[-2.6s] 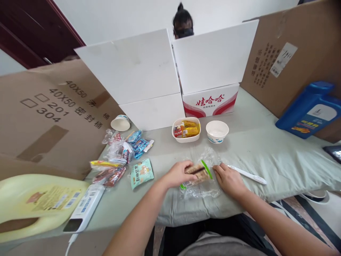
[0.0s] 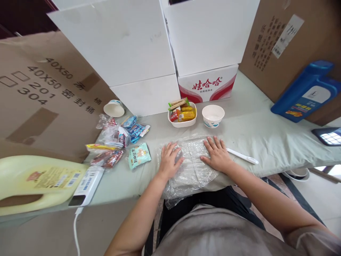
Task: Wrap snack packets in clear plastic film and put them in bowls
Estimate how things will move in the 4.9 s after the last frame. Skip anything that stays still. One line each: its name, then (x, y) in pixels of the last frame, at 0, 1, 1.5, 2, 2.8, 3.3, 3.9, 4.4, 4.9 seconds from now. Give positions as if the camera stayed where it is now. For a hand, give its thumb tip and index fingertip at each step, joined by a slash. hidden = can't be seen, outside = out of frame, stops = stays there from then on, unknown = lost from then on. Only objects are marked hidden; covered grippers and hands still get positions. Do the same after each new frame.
clear plastic film sheet: (191, 168) (189, 161) (189, 159) (189, 162) (187, 173) (185, 166) (186, 166) (203, 173) (194, 162)
left hand: (183, 158)/(181, 150) (160, 161)/(162, 163) (168, 160)/(167, 153) (205, 173)/(202, 155) (161, 192)/(165, 191) (158, 170)/(158, 166) (183, 178)/(177, 162) (200, 173)/(198, 162) (194, 175)/(199, 164)
right hand: (202, 156)/(205, 142) (216, 150)/(215, 150) (210, 148)/(211, 147) (212, 146)/(210, 140) (219, 180)/(215, 180) (212, 157)/(213, 157) (203, 184)/(198, 163) (230, 202)/(221, 201) (194, 154)/(189, 152)

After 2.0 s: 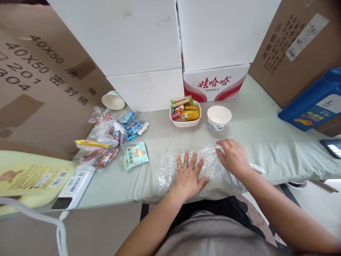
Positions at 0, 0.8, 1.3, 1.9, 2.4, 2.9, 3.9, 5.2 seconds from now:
clear plastic film sheet: (191, 166) (189, 179) (187, 170) (187, 170) (206, 180) (198, 167) (194, 160) (194, 160)
left hand: (207, 178)/(204, 159) (158, 198)/(163, 198) (156, 173)/(156, 168) (183, 183)/(178, 165) (201, 179)/(200, 167) (195, 181)/(201, 170) (191, 161)/(192, 161) (186, 160)/(191, 148)
right hand: (216, 150)/(214, 144) (223, 188)/(218, 187) (216, 162)/(216, 162) (204, 191)/(200, 167) (234, 215)/(224, 213) (197, 158)/(192, 156) (200, 142)/(197, 141) (193, 155)/(195, 153)

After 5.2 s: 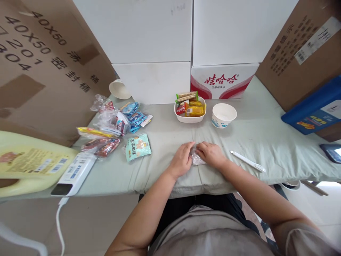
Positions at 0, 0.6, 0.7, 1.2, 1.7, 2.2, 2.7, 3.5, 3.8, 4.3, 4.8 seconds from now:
clear plastic film sheet: (197, 156) (196, 154) (196, 157) (210, 137) (223, 118) stops
teal and red snack packets: (138, 147) (138, 147) (138, 147) (138, 147) (138, 147) (168, 148) (187, 154) (193, 157) (190, 156) (190, 164) (196, 162)
clear plastic film sheet: hidden hidden hidden hidden hidden (172, 149) (188, 155) (194, 155) (177, 156) (180, 172) (184, 166)
left hand: (189, 155)/(195, 143) (193, 158)/(196, 156) (187, 156)/(193, 155) (186, 154)/(191, 154) (161, 153)/(162, 147) (164, 146)/(164, 145) (179, 155)/(176, 144) (184, 157)/(182, 151) (152, 155)/(145, 151) (181, 164)/(181, 157) (182, 161)/(181, 152)
right hand: (196, 150)/(198, 149) (201, 155)/(196, 154) (202, 159)/(198, 160) (217, 118)/(217, 117) (229, 121)/(229, 123) (240, 158)/(236, 152) (195, 160)/(190, 154) (198, 167)/(198, 161) (210, 167)/(204, 168) (198, 183)/(192, 183) (195, 164)/(188, 147)

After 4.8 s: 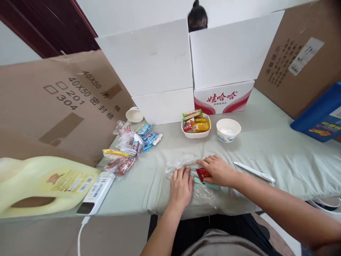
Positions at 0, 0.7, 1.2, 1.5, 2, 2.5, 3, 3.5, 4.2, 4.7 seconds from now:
teal and red snack packets: (205, 177) (188, 127) (195, 122) (196, 126) stops
clear plastic film sheet: (194, 182) (202, 178) (199, 179) (195, 180) (198, 184) (201, 184) (200, 178) (195, 183) (204, 183) (209, 175)
left hand: (192, 176)/(190, 168) (192, 179)/(192, 170) (191, 180)/(192, 171) (191, 180)/(191, 171) (183, 172)/(180, 168) (197, 176)/(191, 160) (201, 182)/(195, 167) (180, 167)/(174, 161) (173, 199)/(176, 201) (179, 166)/(180, 164)
right hand: (205, 179)/(197, 162) (192, 131)/(192, 127) (182, 127)/(185, 127) (176, 145)/(176, 140) (212, 192)/(210, 168) (206, 178)/(204, 160) (197, 149)/(197, 144) (196, 171)/(191, 161) (234, 192)/(234, 192) (238, 163)/(235, 157)

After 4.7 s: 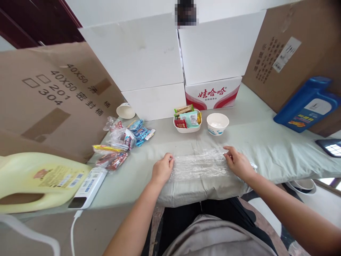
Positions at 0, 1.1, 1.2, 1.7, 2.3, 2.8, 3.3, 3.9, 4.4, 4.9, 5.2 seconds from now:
clear plastic film sheet: (199, 166) (198, 170) (199, 172) (196, 168) (194, 170) (217, 182) (192, 169) (194, 172) (198, 175) (195, 175) (194, 176)
left hand: (171, 159)/(172, 157) (182, 190)/(183, 175) (175, 192)/(179, 185) (169, 170)/(169, 166) (197, 181)/(192, 164) (209, 187)/(216, 182) (201, 191)/(203, 184) (190, 171)/(189, 174) (196, 177)/(199, 170) (189, 177)/(193, 161) (192, 174)/(194, 169)
right hand: (226, 154)/(223, 148) (224, 188)/(217, 175) (229, 187)/(222, 184) (221, 159)/(220, 158) (206, 191)/(205, 163) (245, 197)/(235, 196) (194, 160)/(189, 154) (192, 160)/(188, 153) (211, 195)/(200, 187) (197, 171)/(194, 169) (194, 167)/(196, 166)

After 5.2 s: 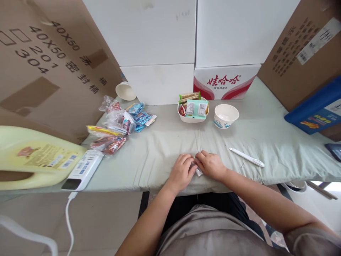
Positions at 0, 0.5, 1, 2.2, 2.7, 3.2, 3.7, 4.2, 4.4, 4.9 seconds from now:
clear plastic film sheet: (197, 169) (194, 163) hidden (226, 117) stops
blue snack packet in clear film: (143, 120) (143, 120) (143, 120) (146, 120) (137, 122) (199, 152) (204, 154) (203, 156) (200, 155) (203, 156)
left hand: (194, 166)/(197, 162) (190, 166)/(194, 162) (192, 164)/(194, 165) (152, 125)/(149, 118) (140, 118)/(140, 114) (191, 147)/(191, 141) (200, 156)/(201, 151) (197, 153)/(198, 155) (194, 153)/(195, 148) (196, 155)/(199, 149)
right hand: (196, 160)/(198, 159) (201, 169)/(196, 167) (218, 116)/(218, 115) (234, 157)/(232, 151) (235, 157)/(232, 151) (239, 154)/(235, 151) (220, 157)/(212, 156) (205, 163)/(204, 151) (201, 161)/(200, 156) (204, 158)/(206, 153)

